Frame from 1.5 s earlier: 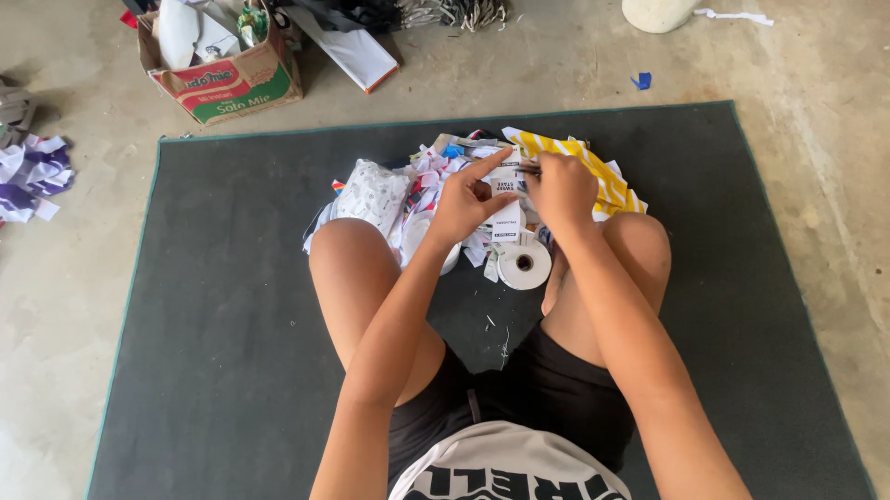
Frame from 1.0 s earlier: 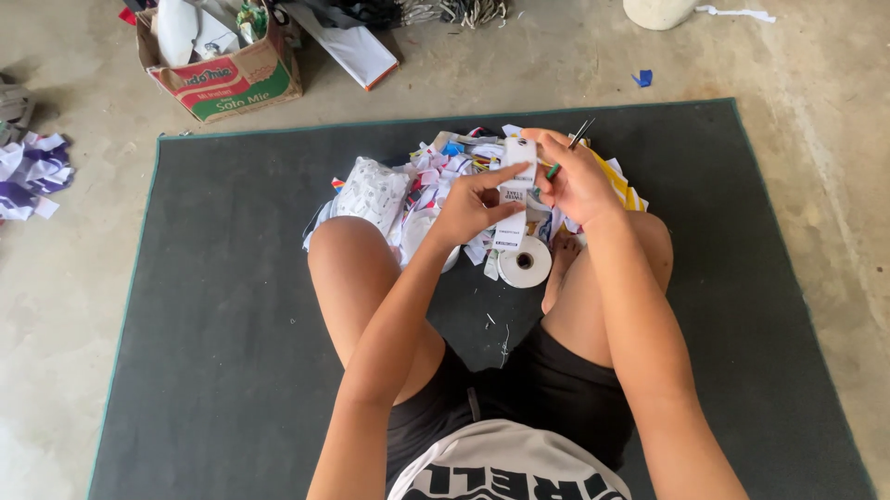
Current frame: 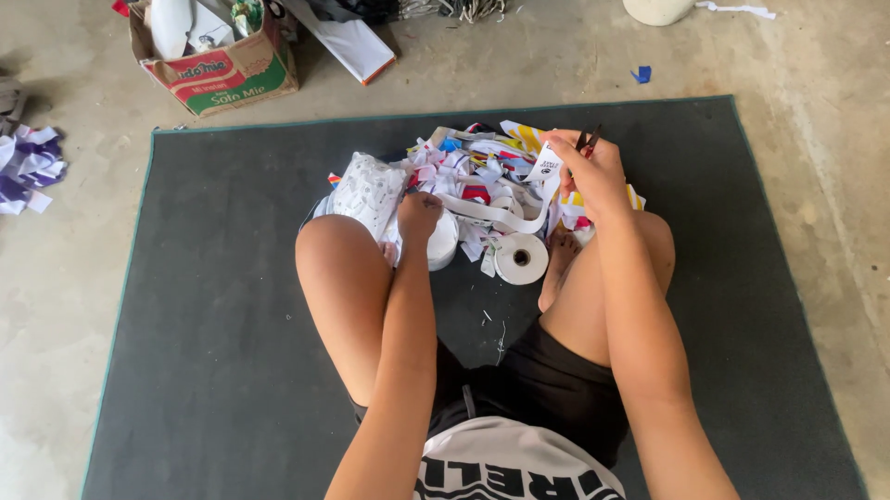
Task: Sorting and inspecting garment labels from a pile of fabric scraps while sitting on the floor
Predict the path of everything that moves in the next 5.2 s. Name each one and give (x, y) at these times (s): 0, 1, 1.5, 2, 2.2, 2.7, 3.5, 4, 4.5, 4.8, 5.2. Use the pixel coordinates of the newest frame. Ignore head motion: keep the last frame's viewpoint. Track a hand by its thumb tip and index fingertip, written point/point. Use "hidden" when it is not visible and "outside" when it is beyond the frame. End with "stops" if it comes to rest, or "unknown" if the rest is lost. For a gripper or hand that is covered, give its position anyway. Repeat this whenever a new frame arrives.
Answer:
small thread snips: (585, 144) (562, 151) (562, 158) (565, 147) (556, 154) (544, 169) (529, 173) stops
white printed label strip: (545, 187) (522, 186) (521, 204) (507, 195) (497, 193) (494, 192) (505, 195) stops
left hand: (437, 208)/(441, 203) (496, 159)/(491, 136) (521, 222)/(524, 164) (510, 211)/(509, 155) (500, 196)/(497, 149) (502, 195)/(495, 141) (512, 205)/(506, 149) stops
right hand: (551, 137)/(550, 134) (525, 149)/(515, 141) (528, 158)/(520, 149) (538, 151)/(539, 140) (530, 157)/(541, 166) (530, 171)/(551, 178) (531, 170)/(537, 175) stops

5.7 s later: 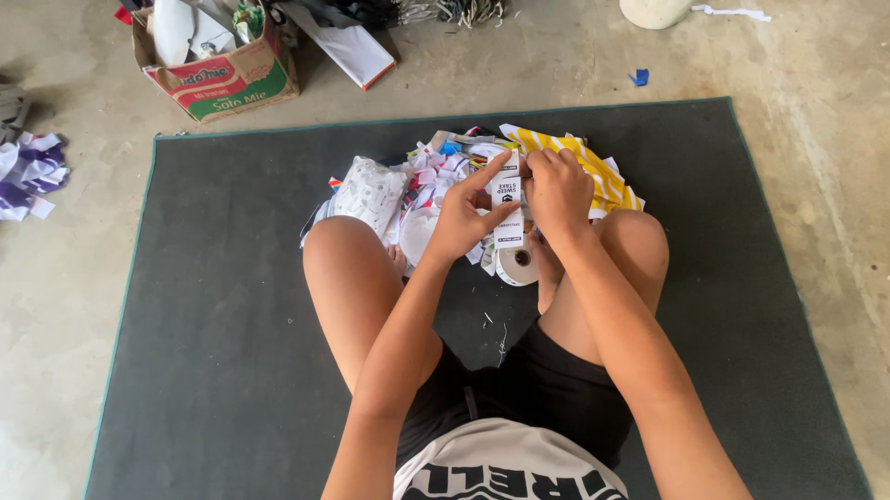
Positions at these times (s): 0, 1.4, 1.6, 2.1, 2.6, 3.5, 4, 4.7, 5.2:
small thread snips: (527, 174) (525, 175) (525, 176) hidden hidden hidden hidden (538, 185) (583, 138)
white printed label strip: (508, 194) (508, 196) (508, 195) (508, 197) (508, 196) (510, 198) (509, 197) (501, 182) (536, 184)
left hand: (515, 207)/(506, 149) (516, 205)/(508, 149) (516, 206)/(508, 150) (517, 206)/(509, 151) (517, 205)/(510, 149) (516, 207)/(513, 150) (518, 205)/(512, 149) (507, 205)/(498, 143) (509, 259)/(531, 219)
right hand: (525, 170)/(533, 176) (532, 172)/(531, 175) (533, 172)/(531, 175) (534, 169)/(532, 175) (534, 172)/(532, 175) (535, 167)/(532, 173) (530, 168)/(533, 172) (526, 150)/(511, 133) (549, 134)/(531, 127)

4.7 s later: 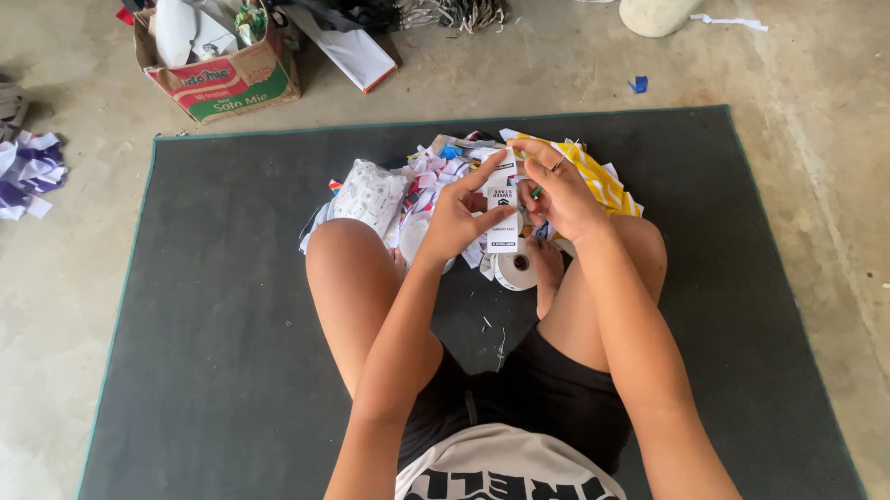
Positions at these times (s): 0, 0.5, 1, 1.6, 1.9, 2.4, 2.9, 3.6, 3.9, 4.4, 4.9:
small thread snips: (538, 190) (584, 144) (591, 154) (587, 150) (573, 158) (569, 158) (562, 150) (534, 168) (527, 206) (537, 177) (537, 170)
white printed label strip: (502, 187) (536, 189) (523, 187) (528, 179) (518, 184) (514, 204) (505, 195) (470, 187) (473, 190) (482, 187) (492, 194)
cut white garment label: hidden (495, 272) (454, 263) hidden hidden hidden hidden hidden hidden hidden hidden
left hand: (508, 210)/(499, 148) (509, 263)/(532, 225) (467, 247)/(476, 224) (431, 226)/(431, 214) (476, 176)/(470, 169) (511, 226)/(508, 174) (504, 205)/(501, 156) (469, 181)/(450, 144) (477, 180)/(468, 145) (486, 194)/(471, 146) (495, 203)/(482, 147)
right hand: (527, 156)/(512, 139) (550, 140)/(532, 133) (554, 141)/(546, 138) (547, 140)/(541, 136) (535, 146)/(528, 143) (533, 155)/(522, 153) (537, 165)/(547, 153) (537, 182)/(538, 190) (533, 211)/(536, 215) (537, 186)/(544, 181) (532, 178)/(548, 171)

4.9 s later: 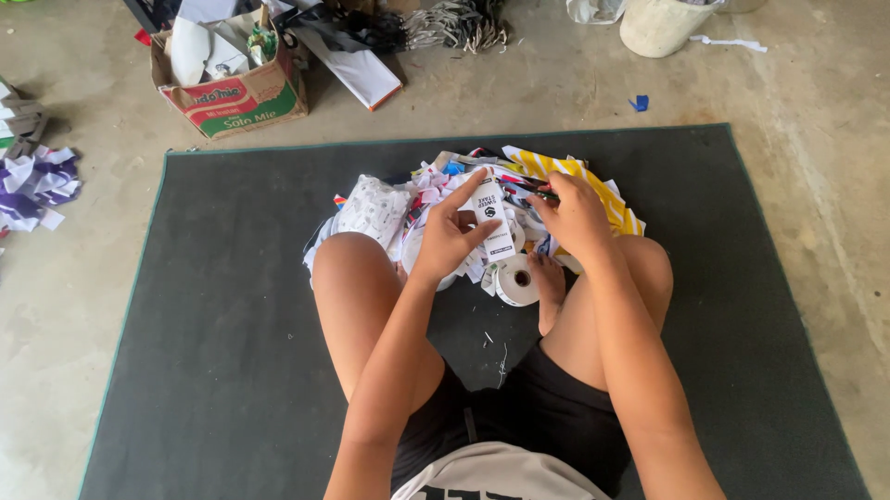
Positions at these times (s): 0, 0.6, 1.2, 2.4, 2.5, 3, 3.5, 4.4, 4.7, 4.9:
small thread snips: (537, 192) (525, 197) (521, 200) (519, 200) (519, 200) (519, 200) (519, 200) (518, 200) (515, 200) (521, 193)
left hand: (495, 225)/(482, 170) (503, 230)/(496, 177) (501, 234)/(495, 181) (501, 235)/(494, 183) (501, 234)/(495, 183) (501, 234)/(495, 182) (501, 235)/(494, 183) (502, 235)/(496, 182) (503, 235)/(497, 181) (497, 231)/(489, 175)
right hand: (532, 199)/(547, 192) (524, 203)/(535, 195) (519, 202)/(532, 200) (519, 204)/(531, 204) (521, 203)/(531, 204) (523, 203)/(530, 202) (523, 204)/(531, 203) (524, 202)/(530, 203) (522, 200)/(527, 202) (530, 198)/(537, 196)

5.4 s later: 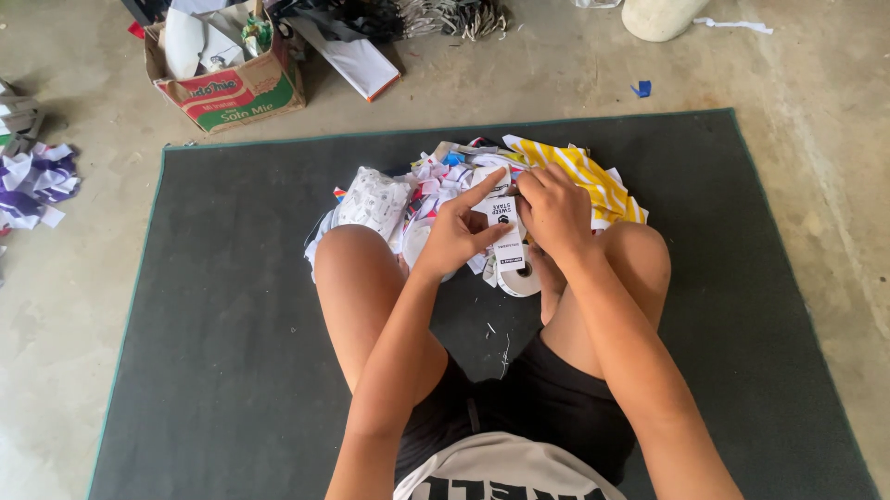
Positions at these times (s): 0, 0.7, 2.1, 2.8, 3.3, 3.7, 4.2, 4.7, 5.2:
small thread snips: (515, 192) (516, 194) (578, 179) (643, 168) (627, 173) (615, 175) (596, 182) (597, 179) (567, 186)
white printed label strip: (505, 222) (506, 220) (511, 189) (573, 178) (555, 186) (551, 188) (527, 229) (530, 240) (491, 209)
left hand: (505, 228)/(501, 171) (505, 229)/(501, 172) (507, 245)/(516, 193) (467, 235)/(463, 208) (439, 227)/(441, 221) (456, 219)/(446, 202) (524, 238)/(514, 175) (526, 254)/(542, 219) (494, 214)/(484, 170)
right hand: (521, 194)/(526, 192) (521, 194)/(523, 196) (541, 178)/(513, 157) (605, 146)/(596, 140) (585, 154)/(578, 146) (569, 159)/(562, 153) (550, 182)/(533, 175) (548, 178)/(533, 170) (535, 202)/(537, 186)

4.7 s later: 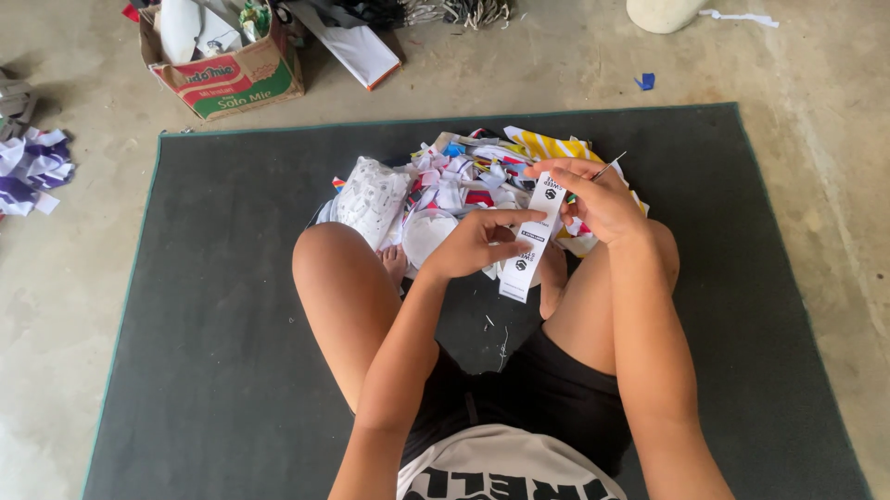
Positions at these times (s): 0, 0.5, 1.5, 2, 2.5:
small thread snips: (601, 172) (570, 178) (535, 189) (527, 191) (525, 193)
white printed label strip: (533, 233) (493, 201) (497, 206) (505, 214) (505, 212)
left hand: (528, 247)/(545, 212) (496, 206)/(487, 161) (506, 213)/(495, 160) (515, 218)/(508, 164) (513, 216)/(504, 163)
right hand: (551, 170)/(536, 162) (537, 195)/(539, 178) (530, 183)/(541, 172) (525, 185)/(526, 175) (521, 181)/(523, 170)

